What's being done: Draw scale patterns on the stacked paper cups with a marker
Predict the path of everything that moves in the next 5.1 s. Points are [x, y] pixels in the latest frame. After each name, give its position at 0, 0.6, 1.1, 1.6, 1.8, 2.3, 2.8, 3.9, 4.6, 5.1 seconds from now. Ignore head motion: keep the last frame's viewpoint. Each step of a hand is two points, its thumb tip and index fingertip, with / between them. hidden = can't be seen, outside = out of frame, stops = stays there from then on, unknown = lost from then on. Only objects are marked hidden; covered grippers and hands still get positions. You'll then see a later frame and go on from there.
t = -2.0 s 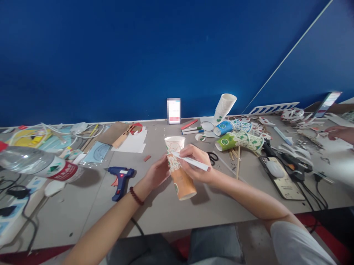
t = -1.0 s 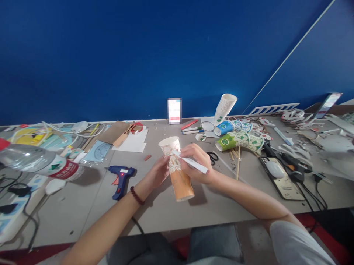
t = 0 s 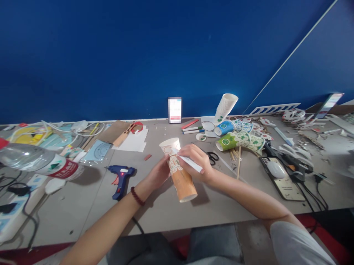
white marker: [190, 163] [191, 163] [191, 160] [192, 160] [193, 160] [195, 160] [195, 158] [191, 162] stops
right hand: [181, 160]/[178, 158] [182, 160]/[178, 158] [183, 159]/[180, 155] [184, 157]/[183, 155] [185, 157]/[183, 156] [186, 157]/[185, 158] [185, 155]/[186, 154] [181, 159]/[182, 160] [183, 157]/[183, 157] [182, 157]/[181, 157]

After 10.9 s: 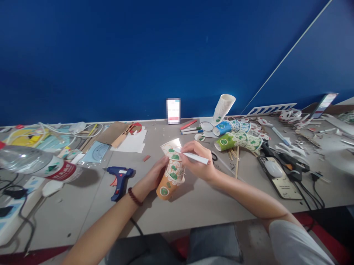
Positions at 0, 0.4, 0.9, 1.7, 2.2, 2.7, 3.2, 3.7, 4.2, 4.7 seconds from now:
white marker: [194, 157] [194, 156] [193, 155] [195, 153] [197, 155] [198, 157] [198, 156] [199, 150] stops
right hand: [182, 156]/[183, 155] [183, 154]/[183, 153] [183, 153]/[183, 152] [185, 151]/[185, 150] [185, 151]/[187, 151] [186, 154]/[187, 154] [187, 153]/[189, 154] [188, 148]/[189, 146] [185, 148]/[186, 148] [183, 150]/[185, 148]

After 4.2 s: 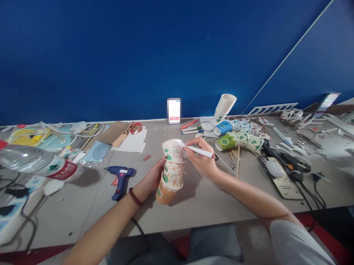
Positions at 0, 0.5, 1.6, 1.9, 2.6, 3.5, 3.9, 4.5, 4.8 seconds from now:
right hand: [186, 148]/[187, 147] [184, 149]/[186, 148] [187, 149]/[190, 147] [189, 151]/[191, 149] [191, 153]/[192, 152] [191, 147]/[193, 146] [188, 149]/[190, 149] stops

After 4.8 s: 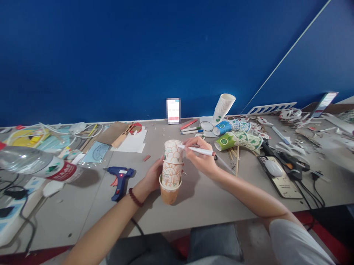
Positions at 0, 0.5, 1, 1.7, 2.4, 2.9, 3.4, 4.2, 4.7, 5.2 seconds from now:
white marker: [197, 149] [198, 149] [200, 149] [201, 149] [202, 149] [204, 146] [199, 149] stops
left hand: [166, 156]/[180, 160] [165, 156]/[179, 161] [165, 156]/[179, 159] [165, 157]/[179, 159] [165, 157]/[178, 158] [159, 156]/[176, 159] [160, 160]/[176, 160] [165, 162]/[173, 151] [164, 161]/[174, 152] [162, 161]/[175, 157]
right hand: [187, 151]/[188, 149] [188, 148]/[190, 147] [190, 148]/[191, 147] [191, 150]/[194, 149] [192, 149]/[195, 150] [194, 142]/[193, 141] [186, 148]/[188, 146] [186, 149]/[185, 145] [188, 147]/[188, 144] [188, 146]/[189, 145]

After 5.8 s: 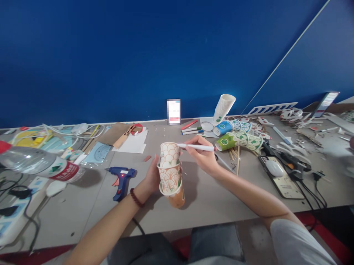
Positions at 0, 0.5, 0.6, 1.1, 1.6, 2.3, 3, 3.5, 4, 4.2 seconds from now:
orange and white paper cup stack: [171, 175] [177, 177] [177, 176] [177, 178] [175, 177] [177, 178] [184, 178] [181, 180] [176, 183] [175, 183]
left hand: [158, 153]/[179, 157] [168, 159]/[181, 161] [168, 159]/[182, 161] [171, 161]/[182, 166] [166, 160]/[179, 157] [164, 154]/[178, 158] [171, 157]/[179, 157] [172, 160]/[180, 159] [165, 159]/[175, 159] [163, 159]/[175, 159]
right hand: [186, 147]/[188, 147] [186, 149]/[185, 149] [186, 150]/[185, 149] [185, 150]/[185, 150] [187, 150]/[187, 149] [187, 148]/[187, 149] [186, 150]/[186, 150] stops

